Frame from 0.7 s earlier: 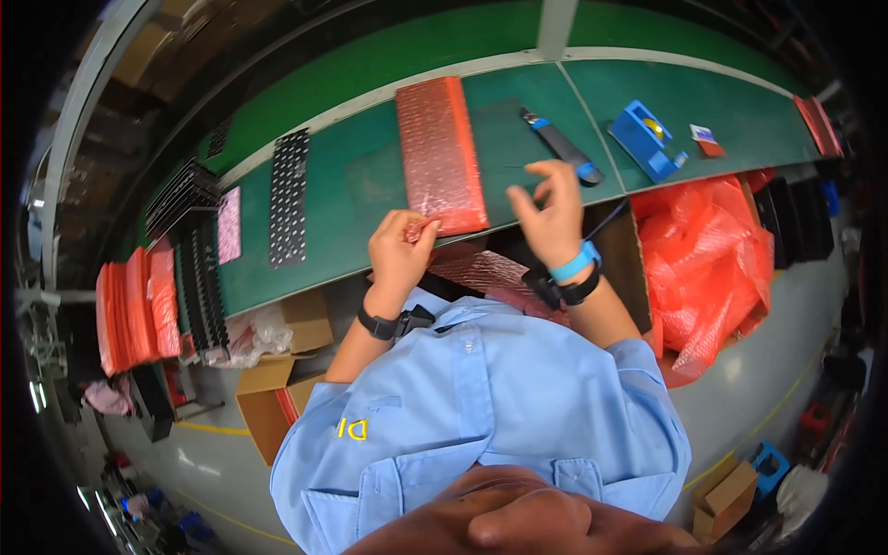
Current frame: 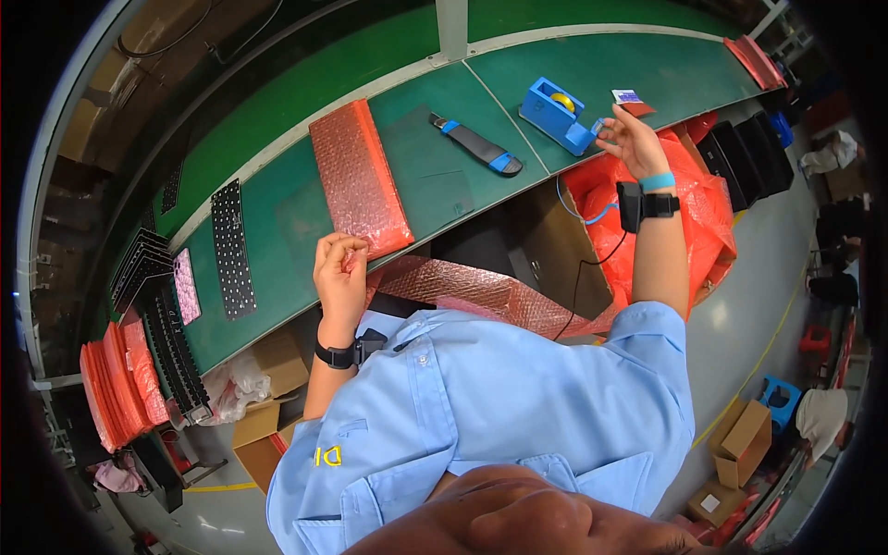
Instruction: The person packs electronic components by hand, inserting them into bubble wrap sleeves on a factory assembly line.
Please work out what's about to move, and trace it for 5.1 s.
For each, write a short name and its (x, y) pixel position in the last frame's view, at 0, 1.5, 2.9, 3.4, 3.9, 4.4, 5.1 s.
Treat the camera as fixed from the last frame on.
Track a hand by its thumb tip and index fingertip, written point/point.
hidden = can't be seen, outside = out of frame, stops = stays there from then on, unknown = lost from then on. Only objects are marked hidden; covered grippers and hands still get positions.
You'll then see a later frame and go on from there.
filled red bubble wrap package: (359, 180) (326, 194) (630, 73) (658, 76) stops
small white, purple and red card: (631, 103) (631, 103) (631, 103) (631, 103) (626, 102) (619, 170) (515, 204)
left hand: (362, 249)/(361, 245) (382, 249)/(364, 233) (315, 251)/(308, 235) (316, 248)/(315, 238) (322, 244)/(323, 239) (328, 246)/(328, 243) (328, 248)/(329, 248)
right hand: (611, 111)/(610, 127) (374, 238)/(382, 224) (673, 140)/(657, 126) (673, 97)/(676, 114) (624, 85)/(638, 104) (622, 166)/(623, 159) (520, 192)/(518, 187)

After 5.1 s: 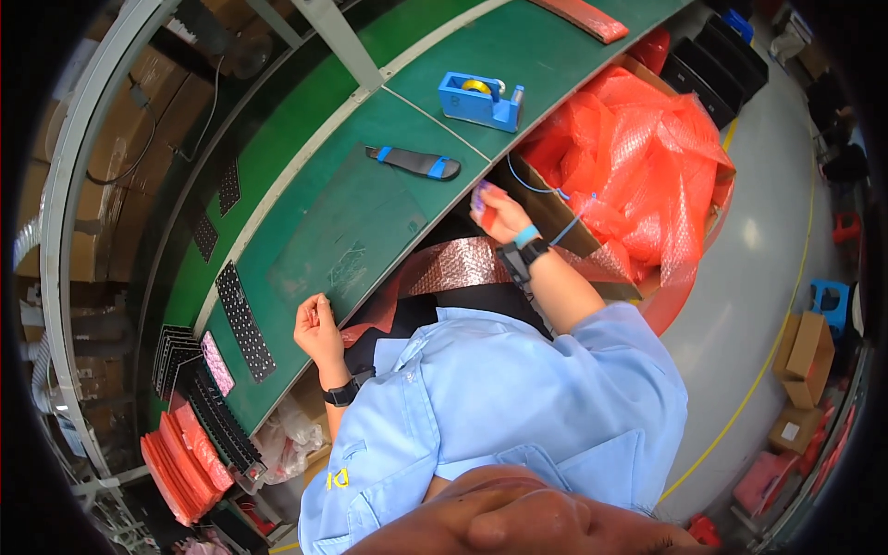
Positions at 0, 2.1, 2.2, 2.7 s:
long red bubble wrap sleeve strip: (455, 264) (370, 319) (418, 275) (397, 139)
left hand: (321, 296)/(322, 295) (289, 303)/(298, 292) (298, 279)/(315, 268) (259, 164)/(222, 188)
right hand: (489, 185)/(486, 180) (477, 213)/(473, 218) (447, 255)/(447, 255) (368, 204)/(367, 199)

